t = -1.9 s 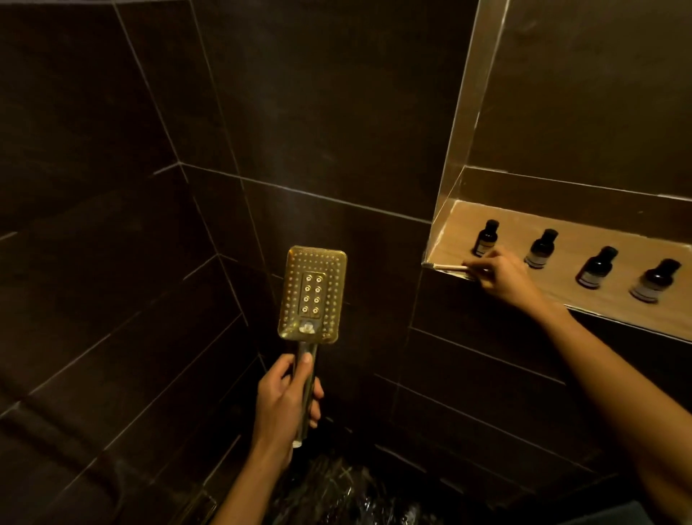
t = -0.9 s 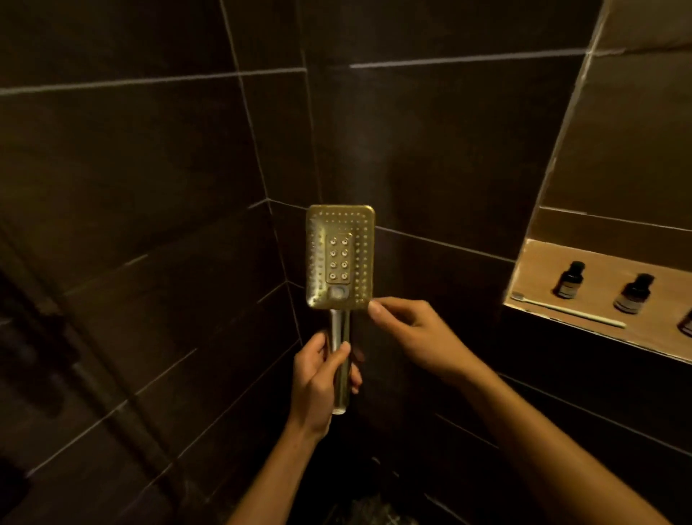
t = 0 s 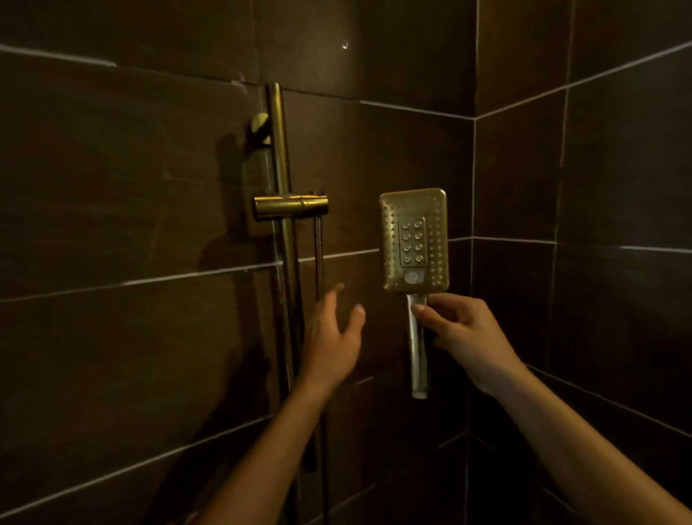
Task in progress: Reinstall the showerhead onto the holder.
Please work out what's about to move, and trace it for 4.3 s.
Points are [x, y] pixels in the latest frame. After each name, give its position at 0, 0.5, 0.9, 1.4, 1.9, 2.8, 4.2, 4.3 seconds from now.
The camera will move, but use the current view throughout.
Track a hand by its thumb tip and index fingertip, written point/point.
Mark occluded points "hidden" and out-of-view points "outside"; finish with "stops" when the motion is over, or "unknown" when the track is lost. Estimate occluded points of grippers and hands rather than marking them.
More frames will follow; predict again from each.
gold rectangular showerhead: [414, 276] [382, 232] [392, 229] [412, 219] [452, 226] [515, 316] [506, 361] [506, 361]
metal shower hose: [323, 411] [322, 358] [322, 356] [337, 366] [410, 472] outside outside outside
left hand: [361, 304]/[344, 281] [323, 231]/[328, 232] [327, 217]/[328, 215] [349, 216]/[359, 225] [427, 361]/[433, 365] [510, 476]/[523, 479] outside/[521, 513] outside
right hand: [417, 304]/[403, 302] [384, 259]/[373, 255] [395, 253]/[383, 250] [411, 245]/[401, 242] [448, 257]/[439, 253] [511, 357]/[496, 344] [494, 401]/[484, 402] [499, 401]/[481, 400]

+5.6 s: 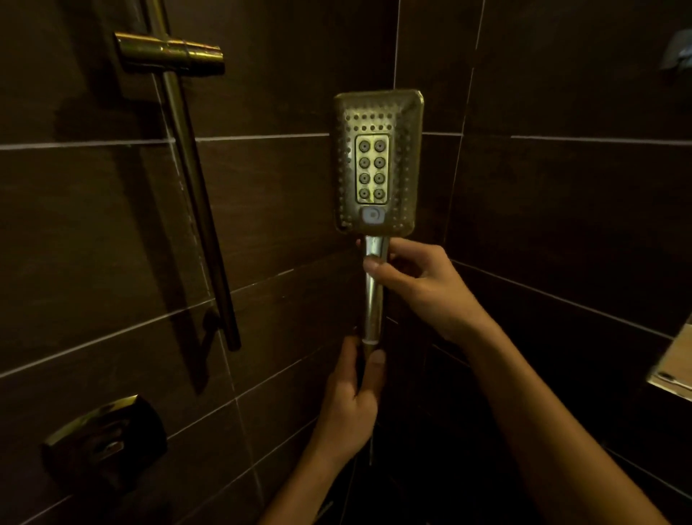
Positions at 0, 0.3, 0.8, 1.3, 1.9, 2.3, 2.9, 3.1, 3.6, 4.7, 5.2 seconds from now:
gold rectangular showerhead: [374, 212] [372, 208] [373, 210] [373, 222] [344, 237] [285, 250] [260, 309] [273, 298] [272, 382] [304, 435] [341, 423]
metal shower hose: [353, 476] [357, 480] [349, 479] [344, 481] [309, 485] [269, 489] [210, 521] outside outside outside outside
brass faucet lever: [117, 455] [117, 455] [117, 455] [117, 455] [117, 455] [117, 455] [117, 455] [117, 455] [112, 468] [119, 468] [119, 468]
left hand: [386, 354]/[390, 349] [392, 352]/[400, 351] [375, 345]/[352, 322] [370, 352]/[373, 350] [327, 356]/[327, 341] [290, 362]/[284, 341] [248, 420]/[251, 413] [229, 469]/[240, 488] [153, 467]/[158, 480] [179, 477]/[177, 496] [309, 443]/[301, 457]
right hand: [366, 261]/[359, 254] [388, 254]/[356, 247] [364, 259]/[362, 252] [342, 276]/[357, 265] [336, 267]/[314, 259] [275, 275]/[267, 281] [238, 333]/[238, 337] [257, 326]/[249, 326] [267, 399]/[265, 409] [296, 445]/[289, 458] [334, 435]/[328, 437]

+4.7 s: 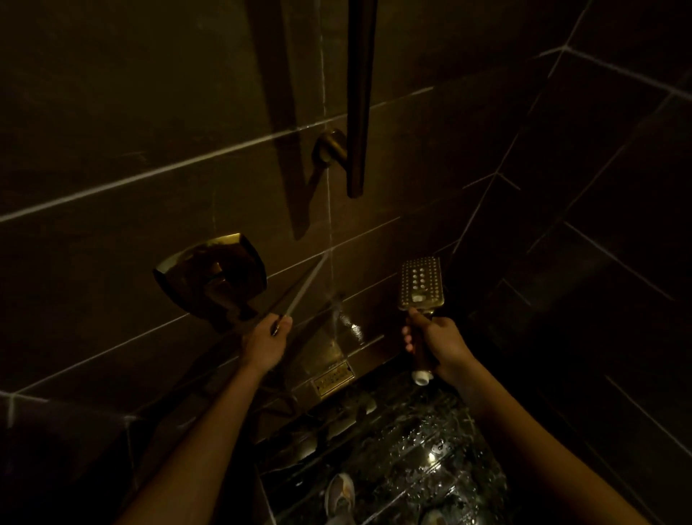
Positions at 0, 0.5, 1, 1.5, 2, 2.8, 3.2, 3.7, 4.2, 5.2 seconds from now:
gold rectangular showerhead: [422, 303] [463, 297] [490, 284] [497, 276] [497, 267] [501, 253] [503, 251] [509, 249] [506, 247] [493, 227]
metal shower hose: [272, 398] [397, 388] [433, 394] [430, 374] [436, 374] [444, 361] [438, 362] [432, 363] [435, 354] [381, 350]
left hand: [289, 317]/[288, 332] [433, 314]/[421, 325] [486, 299]/[465, 303] [482, 279]/[464, 283] [489, 265]/[475, 272] [517, 261]/[500, 271] [506, 258]/[487, 266] [495, 255]/[478, 260] [495, 239]/[478, 245] [387, 262]/[379, 273]
right hand: [411, 311]/[403, 321] [455, 308]/[443, 308] [483, 298]/[471, 294] [487, 287]/[477, 286] [485, 278]/[474, 282] [494, 267]/[479, 267] [495, 265]/[481, 265] [498, 258]/[484, 260] [499, 256]/[486, 259] [488, 240]/[472, 241]

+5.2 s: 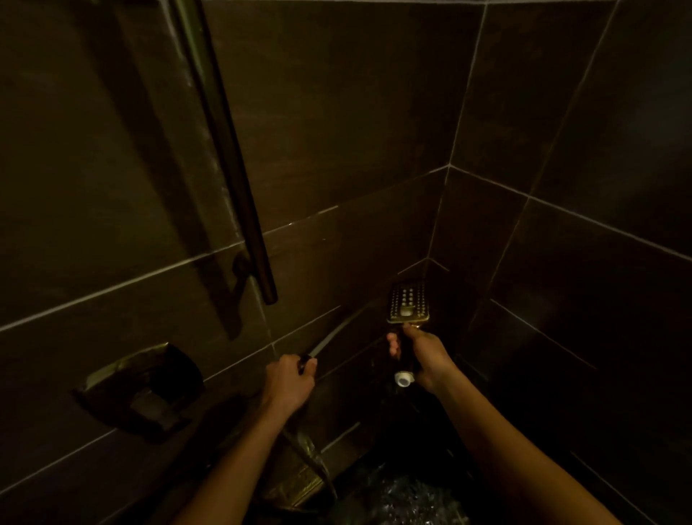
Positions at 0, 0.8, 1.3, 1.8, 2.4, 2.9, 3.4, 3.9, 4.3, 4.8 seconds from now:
gold rectangular showerhead: [408, 316] [386, 288] [412, 285] [471, 227] [531, 158] [548, 148] [534, 148] [517, 167] [539, 166] [534, 158]
metal shower hose: [308, 455] [173, 496] [194, 494] [318, 469] [426, 439] [454, 421] [445, 428] [452, 442] [432, 443] [445, 465]
brass faucet lever: [157, 409] [142, 399] [149, 405] stops
left hand: [312, 358]/[308, 369] [203, 404]/[197, 409] [218, 395]/[213, 403] [356, 355]/[358, 368] [482, 315]/[479, 303] [500, 304]/[502, 296] [506, 302]/[506, 297] [498, 314]/[496, 317] [483, 313]/[481, 318] [485, 326]/[488, 330]
right hand: [404, 328]/[392, 329] [379, 305]/[374, 298] [399, 302]/[395, 299] [451, 249]/[447, 243] [501, 186]/[490, 185] [515, 178]/[501, 180] [541, 184]/[497, 179] [505, 207]/[487, 215] [477, 234]/[483, 208] [503, 223]/[478, 209]

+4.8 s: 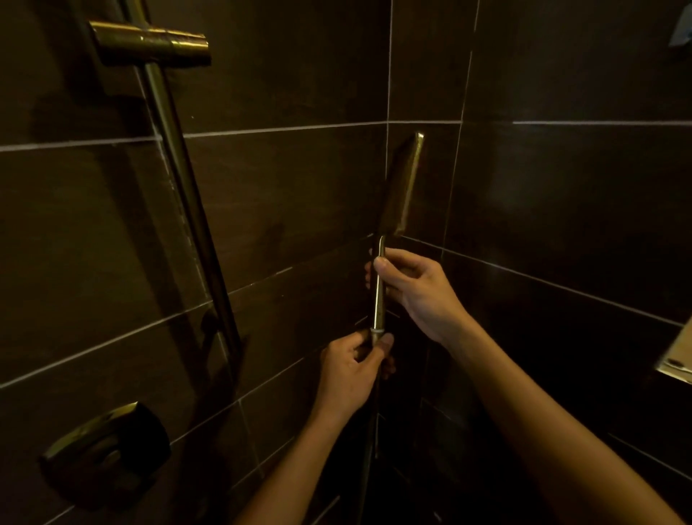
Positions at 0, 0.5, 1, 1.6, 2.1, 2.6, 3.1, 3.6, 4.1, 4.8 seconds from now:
gold rectangular showerhead: [391, 224] [389, 228] [364, 229] [371, 231] [379, 230] [373, 231] [364, 236] [370, 230] [393, 232] [384, 235]
metal shower hose: [369, 449] [360, 461] [370, 468] [362, 467] [363, 467] [362, 466] [367, 473] stops
left hand: [388, 338]/[393, 342] [389, 345]/[392, 349] [390, 349]/[394, 356] [385, 353]/[387, 366] [384, 355]/[388, 364] [385, 353]/[387, 368] [397, 362]/[398, 368] [392, 357]/[394, 370] [390, 364]/[393, 373] [391, 362]/[395, 366]
right hand: [379, 263]/[369, 257] [376, 279]/[375, 272] [383, 281]/[365, 274] [368, 285]/[360, 267] [374, 280]/[360, 265] [371, 285]/[359, 271] [378, 284]/[363, 281] [375, 289]/[359, 280] [378, 283]/[359, 273] [380, 299]/[366, 273]

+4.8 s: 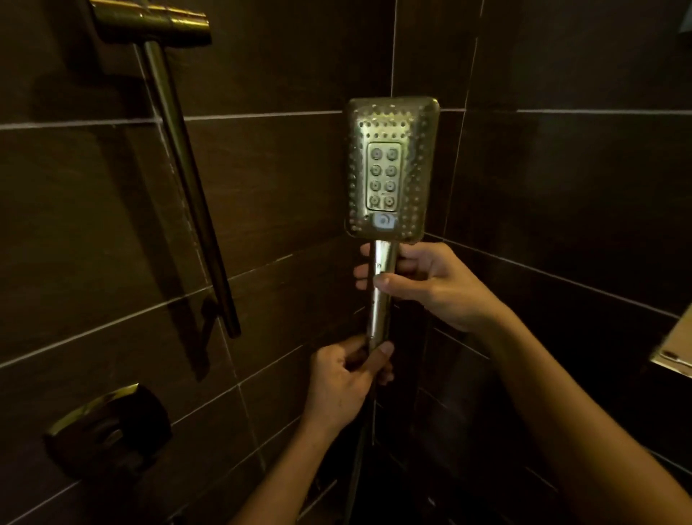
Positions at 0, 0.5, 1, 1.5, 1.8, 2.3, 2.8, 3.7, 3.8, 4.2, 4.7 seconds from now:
gold rectangular showerhead: [384, 220] [370, 229] [377, 225] [384, 228] [379, 228] [394, 232] [371, 235] [329, 350] [333, 361] [344, 385] [364, 408]
metal shower hose: [360, 449] [364, 453] [359, 454] [361, 448] [356, 452] [379, 455] [364, 453] [335, 501] [325, 511] outside outside
brass faucet lever: [119, 447] [119, 447] [119, 447] [119, 447] [119, 447] [119, 447] [119, 447] [109, 455] [110, 449] [109, 453] [100, 454]
left hand: [389, 346]/[392, 350] [394, 353]/[397, 361] [390, 351]/[391, 358] [378, 357]/[384, 365] [379, 352]/[381, 368] [402, 363]/[417, 382] [396, 370]/[386, 379] [172, 465]/[169, 450] [150, 471]/[133, 454] [146, 474]/[122, 457] [138, 480]/[127, 461]
right hand: [378, 283]/[365, 257] [382, 286]/[369, 263] [367, 287]/[366, 266] [380, 275]/[353, 262] [367, 274]/[361, 271] [365, 258]/[363, 271] [347, 262]/[357, 280] [324, 365]/[331, 363] [324, 377]/[333, 374] [336, 404]/[346, 401] [354, 424]/[365, 422]

